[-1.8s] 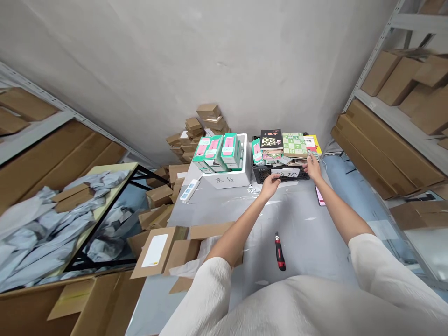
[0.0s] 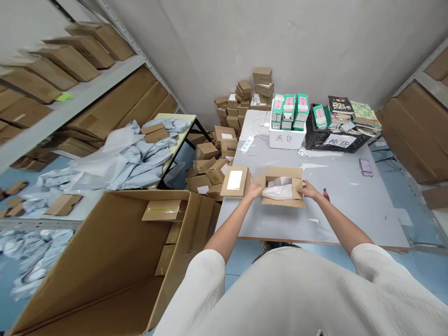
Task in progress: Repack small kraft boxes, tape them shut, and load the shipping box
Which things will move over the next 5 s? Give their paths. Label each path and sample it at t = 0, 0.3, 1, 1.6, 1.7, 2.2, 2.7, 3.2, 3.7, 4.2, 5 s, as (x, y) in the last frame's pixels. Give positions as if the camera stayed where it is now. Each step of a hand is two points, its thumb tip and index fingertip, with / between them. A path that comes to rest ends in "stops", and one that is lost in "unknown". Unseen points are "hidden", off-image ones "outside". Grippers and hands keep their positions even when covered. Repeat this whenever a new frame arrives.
open kraft box with white padding: (281, 188) (282, 187) (283, 172) (239, 157) (228, 156) (194, 156) (202, 164) hidden hidden hidden hidden
taped kraft box with white label: (235, 181) (235, 181) (235, 181) (235, 181) (235, 181) (235, 181) (235, 181) (234, 185) (250, 186) (279, 187) (289, 185)
left hand: (264, 185)/(252, 175) (266, 182)/(265, 177) (269, 176)/(269, 170) (224, 167)/(222, 158) (213, 165)/(211, 157) (180, 164)/(180, 161) (195, 164)/(197, 162) (228, 184)/(230, 178) (245, 190)/(247, 183) (274, 192)/(274, 184) (283, 203)/(281, 182)
right hand: (296, 190)/(300, 181) (295, 192)/(298, 185) (297, 175)/(297, 172) (256, 156)/(258, 153) (245, 155)/(247, 152) (219, 153)/(223, 150) (231, 155)/(234, 153) (245, 178)/(245, 176) (258, 185)/(257, 183) (288, 187)/(285, 184) (294, 179)/(290, 174)

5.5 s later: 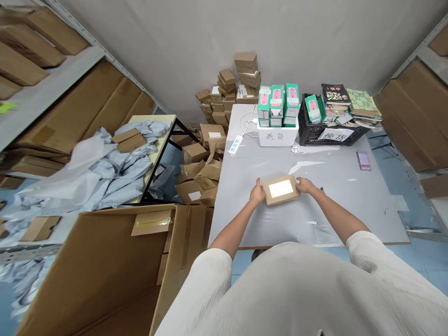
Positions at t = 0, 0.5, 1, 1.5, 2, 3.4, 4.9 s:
taped kraft box with white label: (280, 189) (280, 190) (281, 184) (283, 187) (282, 181) (283, 183) (265, 182)
left hand: (266, 190)/(259, 178) (268, 187)/(263, 174) (266, 184)/(263, 176) (269, 183)/(264, 174) (270, 185)/(265, 173) (271, 181)/(267, 170) (274, 186)/(274, 175)
right hand: (296, 186)/(295, 180) (291, 182)/(293, 174) (297, 182)/(298, 175) (298, 184)/(297, 177) (296, 185)/(299, 174) (295, 179)/(299, 170) (278, 182)/(276, 173)

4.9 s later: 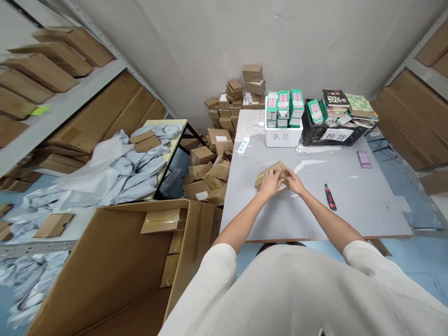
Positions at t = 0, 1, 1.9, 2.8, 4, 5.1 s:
taped kraft box with white label: (273, 176) (293, 176) (279, 182) stops
red and black utility knife: (330, 197) (330, 197) (330, 197) (328, 193) (302, 169) (281, 176)
left hand: (281, 179)/(281, 170) (287, 185)/(286, 171) (267, 186)/(266, 176) (271, 187)/(272, 177) stops
right hand: (285, 177)/(282, 169) (300, 176)/(302, 166) (288, 185)/(288, 180) (324, 191)/(323, 189) (305, 173)/(300, 172) (285, 179)/(285, 180)

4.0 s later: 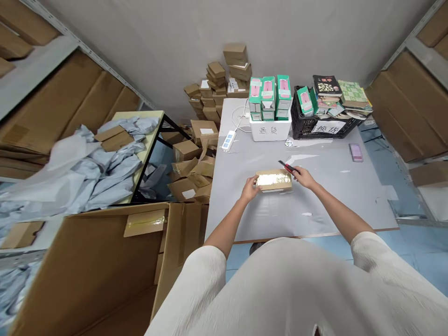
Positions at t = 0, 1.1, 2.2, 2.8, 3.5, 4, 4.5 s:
red and black utility knife: (290, 169) (261, 179) (265, 178) (275, 177) (298, 176) stops
left hand: (260, 187)/(259, 176) (260, 184)/(261, 175) (260, 184)/(262, 175) (259, 185)/(262, 176) (259, 185)/(262, 177) (278, 188)/(281, 180) (276, 189)/(281, 181)
right hand: (294, 172)/(289, 170) (273, 178)/(273, 179) (275, 177)/(275, 179) (282, 177)/(282, 178) (302, 175)/(301, 176) stops

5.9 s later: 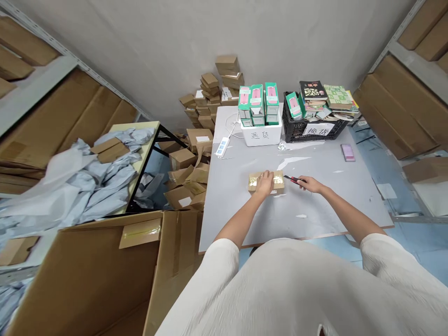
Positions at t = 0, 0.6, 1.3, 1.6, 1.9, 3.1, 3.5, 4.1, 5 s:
red and black utility knife: (296, 180) (293, 184) (293, 183) (293, 182) (294, 183) (291, 181) (293, 180) (294, 176) (276, 184)
left hand: (272, 182)/(274, 174) (272, 182)/(275, 175) (271, 182)/(275, 172) (272, 181)/(274, 172) (271, 181)/(273, 174) (270, 182)/(273, 174) (270, 183)/(273, 175) (272, 186)/(274, 178) (264, 186)/(261, 182)
right hand: (298, 181)/(296, 184) (294, 187)/(291, 183) (294, 186)/(291, 182) (295, 185)/(291, 181) (295, 185)/(292, 181) (293, 184)/(290, 180) (295, 183)/(291, 179) (295, 179)/(293, 174) (275, 187)/(276, 186)

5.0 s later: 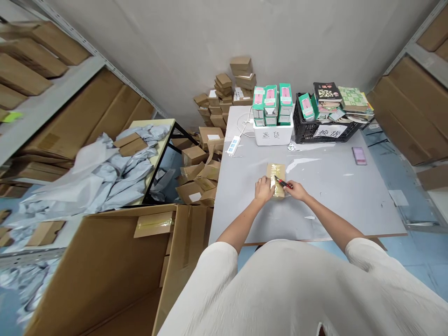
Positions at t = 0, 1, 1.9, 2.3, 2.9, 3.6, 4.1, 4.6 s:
red and black utility knife: (285, 184) (288, 183) (294, 181) (296, 185) (300, 191) (302, 184) (296, 187) (295, 187)
left hand: (274, 185)/(271, 181) (278, 194)/(280, 185) (279, 195)/(281, 186) (279, 195)/(281, 186) (279, 195)/(281, 187) (276, 185)/(278, 178) stops
right hand: (284, 187)/(285, 186) (287, 185)/(288, 185) (297, 181)/(295, 182) (297, 189)/(300, 189) (297, 193)/(298, 194) (298, 186)/(301, 187) (297, 190)/(294, 186) (297, 191)/(295, 186)

